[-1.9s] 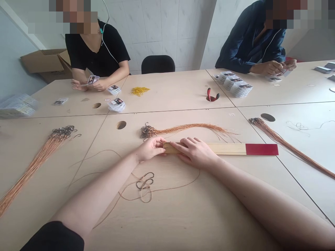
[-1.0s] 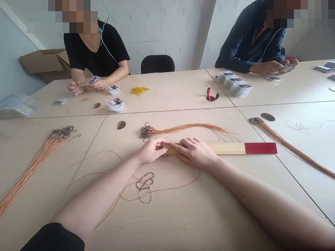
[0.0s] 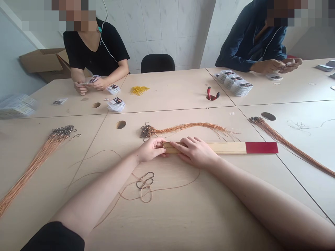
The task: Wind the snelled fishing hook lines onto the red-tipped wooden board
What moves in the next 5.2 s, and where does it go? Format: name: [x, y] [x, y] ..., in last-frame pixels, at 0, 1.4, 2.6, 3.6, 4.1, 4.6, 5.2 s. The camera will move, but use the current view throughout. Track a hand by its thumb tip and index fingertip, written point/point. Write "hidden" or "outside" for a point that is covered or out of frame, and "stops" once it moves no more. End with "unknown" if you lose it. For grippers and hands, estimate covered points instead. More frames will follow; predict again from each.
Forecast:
red-tipped wooden board: [220, 148] [219, 141] [218, 141] [215, 142] [215, 141] [227, 156] [228, 156]
snelled fishing hook with orange line: [165, 145] [168, 154] [168, 156] [167, 146] [166, 144] [168, 150] [169, 150]
left hand: [168, 150]/[171, 144] [167, 160]/[173, 157] [164, 160]/[174, 155] [169, 151]/[168, 151] [167, 149]/[167, 148] [166, 151]/[167, 154] [167, 151]/[168, 156]
right hand: [179, 153]/[171, 142] [189, 154]/[180, 154] [188, 154]/[182, 154] [184, 152]/[179, 143] [183, 151]/[175, 141] [184, 155]/[175, 152] [186, 154]/[178, 152]

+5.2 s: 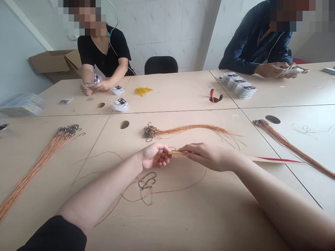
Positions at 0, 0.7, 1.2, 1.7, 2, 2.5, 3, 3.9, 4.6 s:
red-tipped wooden board: [232, 158] [222, 147] stops
snelled fishing hook with orange line: [172, 151] [169, 144] stops
left hand: [170, 152]/[171, 156] [172, 147]/[175, 147] [173, 148]/[174, 147] [172, 147]/[174, 147] [173, 147]/[174, 147] [173, 148]/[175, 145] [173, 148]/[175, 145] [172, 149]/[175, 146] [172, 149]/[173, 148]
right hand: [189, 154]/[181, 152] [185, 151]/[178, 142] [184, 154]/[177, 142] [184, 153]/[177, 142] [184, 153]/[177, 142] [184, 153]/[175, 142] [183, 153]/[176, 142] [184, 153]/[177, 142] [186, 153]/[179, 144]

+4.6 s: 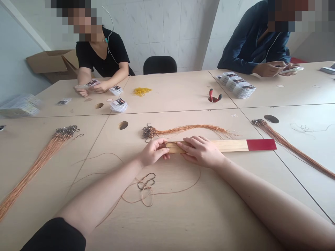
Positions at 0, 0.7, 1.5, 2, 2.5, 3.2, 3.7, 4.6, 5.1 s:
red-tipped wooden board: [221, 146] [223, 144] [225, 144] [222, 148] [234, 166] [235, 165] [219, 144] [221, 148] [221, 147]
snelled fishing hook with orange line: [168, 144] [173, 164] [171, 153] [170, 147] [171, 151] [171, 151] [169, 145] stops
left hand: [171, 149]/[172, 149] [169, 168]/[177, 165] [170, 170]/[178, 163] [171, 152]/[169, 152] [167, 153]/[167, 155] [168, 153]/[170, 154] [170, 150]/[171, 150] [169, 146]/[170, 150] [169, 145]/[170, 149]
right hand: [185, 154]/[178, 144] [189, 161]/[190, 161] [190, 161]/[189, 162] [189, 155]/[181, 146] [186, 159]/[178, 157] [188, 157]/[178, 153] [186, 152]/[178, 143] stops

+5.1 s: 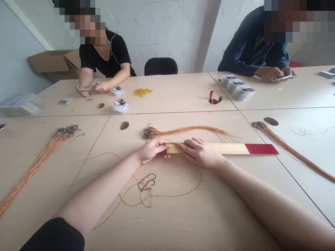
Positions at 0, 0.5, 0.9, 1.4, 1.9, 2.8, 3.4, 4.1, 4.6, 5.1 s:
left hand: [170, 146]/[171, 150] [170, 146]/[171, 150] [171, 149]/[171, 149] [174, 150]/[174, 149] [172, 152]/[173, 150] [171, 152]/[171, 151] [172, 152]/[172, 151] [172, 149]/[170, 153] [172, 152]/[173, 151] [173, 152]/[173, 152]

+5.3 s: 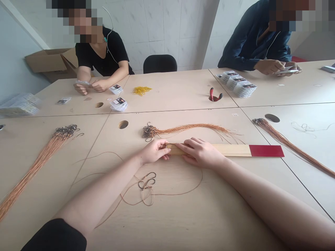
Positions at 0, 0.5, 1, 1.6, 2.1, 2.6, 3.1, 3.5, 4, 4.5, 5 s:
left hand: [172, 150]/[173, 149] [172, 150]/[173, 150] [171, 143]/[170, 150] [172, 150]/[173, 149] [172, 148]/[174, 149] [170, 145]/[170, 150] [169, 148]/[171, 149] [169, 148]/[172, 149] [173, 150]/[174, 149] stops

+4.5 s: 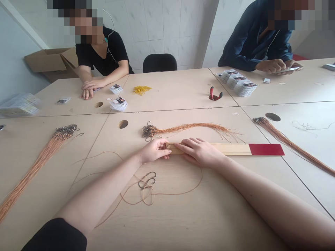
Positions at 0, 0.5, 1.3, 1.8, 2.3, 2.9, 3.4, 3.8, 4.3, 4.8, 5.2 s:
snelled fishing hook with orange line: [169, 146] [169, 145] [168, 145] [169, 145] [169, 146] [168, 146] [168, 146] [168, 145] [169, 145] [169, 146] [171, 159]
left hand: [173, 151]/[173, 150] [173, 149]/[174, 148] [172, 150]/[174, 148] [172, 148]/[171, 147] [171, 150]/[171, 145] [170, 152]/[174, 148] [172, 151]/[172, 150] [171, 150]/[173, 147] [171, 150]/[174, 149] [171, 152]/[171, 151] [170, 165]/[172, 165]
right hand: [184, 154]/[176, 145] [184, 154]/[177, 145] [185, 154]/[176, 145] [184, 155]/[175, 145] [184, 156]/[175, 146] [184, 155]/[176, 144] [184, 156]/[177, 145] [185, 155]/[176, 145] [185, 155]/[176, 144] [186, 154]/[177, 145] [191, 158]/[184, 158]

